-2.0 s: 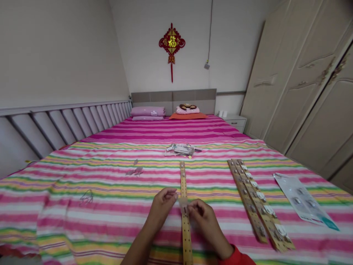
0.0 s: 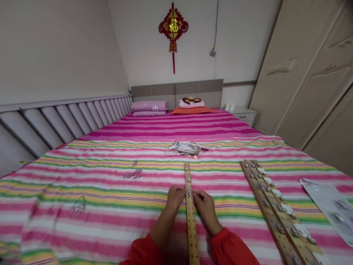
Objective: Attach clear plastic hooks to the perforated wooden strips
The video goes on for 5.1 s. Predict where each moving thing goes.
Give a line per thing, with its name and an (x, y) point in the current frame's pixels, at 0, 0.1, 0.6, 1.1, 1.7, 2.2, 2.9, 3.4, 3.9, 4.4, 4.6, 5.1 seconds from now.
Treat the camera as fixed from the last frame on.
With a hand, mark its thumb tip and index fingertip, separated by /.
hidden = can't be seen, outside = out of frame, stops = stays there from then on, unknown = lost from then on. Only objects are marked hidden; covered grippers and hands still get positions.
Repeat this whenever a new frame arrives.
clear plastic hook: hidden hidden hidden hidden (138, 195) (139, 207) (167, 238) (184, 248) (193, 252) (193, 245) (192, 227) (190, 210)
left hand: (186, 190)/(184, 192) (186, 190)/(184, 192) (146, 182)/(147, 182) (138, 181)/(139, 181) (141, 196)/(141, 197) (140, 209)/(143, 206) (168, 235)/(166, 234) (183, 242)/(184, 243) (197, 257)/outside (189, 237)/(185, 235) (190, 225)/(186, 226) (187, 209)/(186, 210)
right hand: (191, 192)/(190, 192) (191, 192)/(191, 192) (195, 192)/(193, 194) (195, 192)/(193, 194) (196, 192)/(195, 196) (176, 199)/(176, 200) (179, 236)/(177, 227) (187, 248)/(189, 233) (197, 246)/(197, 247) (197, 236)/(196, 240) (196, 224)/(197, 225) (195, 206)/(192, 207)

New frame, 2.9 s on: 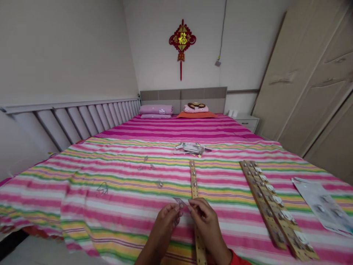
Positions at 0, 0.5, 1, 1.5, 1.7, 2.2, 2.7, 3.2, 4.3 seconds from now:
clear plastic hook: (181, 205) (192, 211) (199, 214) (198, 213) (198, 203) (196, 194) stops
left hand: (180, 206)/(178, 208) (191, 214)/(193, 213) (202, 222)/(199, 233) (196, 211)/(192, 211) (196, 204)/(193, 206) (193, 195)/(192, 196) (194, 194)/(192, 195) (193, 194)/(190, 194) (156, 185)/(155, 182)
right hand: (189, 206)/(187, 202) (196, 214)/(196, 207) (203, 213)/(202, 217) (202, 209)/(201, 214) (202, 202)/(202, 205) (200, 191)/(197, 193) (200, 193)/(196, 193) (199, 193)/(197, 196) (203, 194)/(201, 197)

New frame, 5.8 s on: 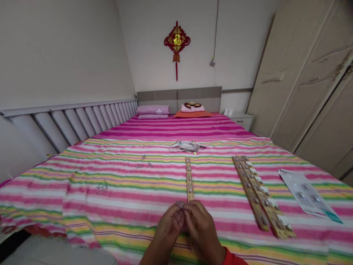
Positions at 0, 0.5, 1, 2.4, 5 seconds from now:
clear plastic hook: (181, 205) (187, 213) (192, 210) (191, 203) (192, 196)
clear plastic hook: (149, 163) (149, 163) (149, 163) (149, 163) (165, 184)
left hand: (183, 204)/(180, 204) (185, 209)/(187, 211) (190, 211)/(188, 214) (189, 202)/(189, 203) (164, 188)/(160, 194)
right hand: (189, 211)/(182, 209) (192, 207)/(190, 210) (197, 208)/(196, 210) (193, 197)/(194, 203) (208, 218)/(205, 215)

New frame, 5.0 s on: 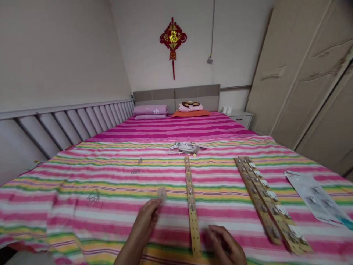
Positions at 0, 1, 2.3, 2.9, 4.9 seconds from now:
clear plastic hook: (162, 194) (199, 253) (193, 226) (193, 224) (194, 226)
clear plastic hook: (136, 171) (136, 171) (136, 171) (136, 171) (142, 182)
left hand: (161, 199)/(157, 205) (191, 254)/(187, 261) (186, 223)/(188, 219) (185, 224)/(195, 218) (138, 184)/(137, 183)
right hand: (212, 235)/(208, 230) (209, 250)/(204, 246) (198, 228)/(199, 232) (197, 228)/(200, 232) unknown

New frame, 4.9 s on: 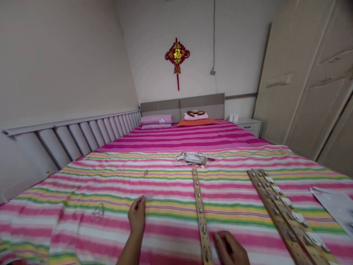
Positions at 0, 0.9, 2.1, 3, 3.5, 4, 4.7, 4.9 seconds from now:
perforated wooden strip: (200, 211) (200, 211) (200, 211) (200, 211) (200, 211) (202, 218) (201, 218) (204, 219)
clear plastic hook: (148, 197) outside outside outside outside hidden hidden hidden
left hand: (144, 198)/(143, 196) outside outside outside outside outside outside outside

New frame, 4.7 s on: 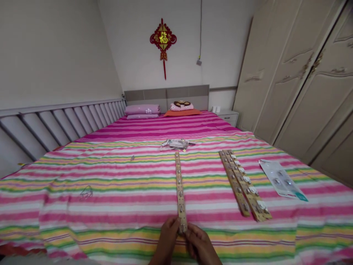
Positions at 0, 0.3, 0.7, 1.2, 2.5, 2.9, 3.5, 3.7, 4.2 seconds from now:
perforated wooden strip: (179, 188) (182, 188) (204, 185) (226, 182) stops
left hand: (183, 216)/(182, 224) (185, 216)/(186, 223) (211, 211)/(210, 216) (236, 207)/(236, 211) unknown
right hand: (185, 229)/(180, 227) (188, 230)/(183, 227) (214, 225)/(207, 219) (241, 218)/(232, 213) unknown

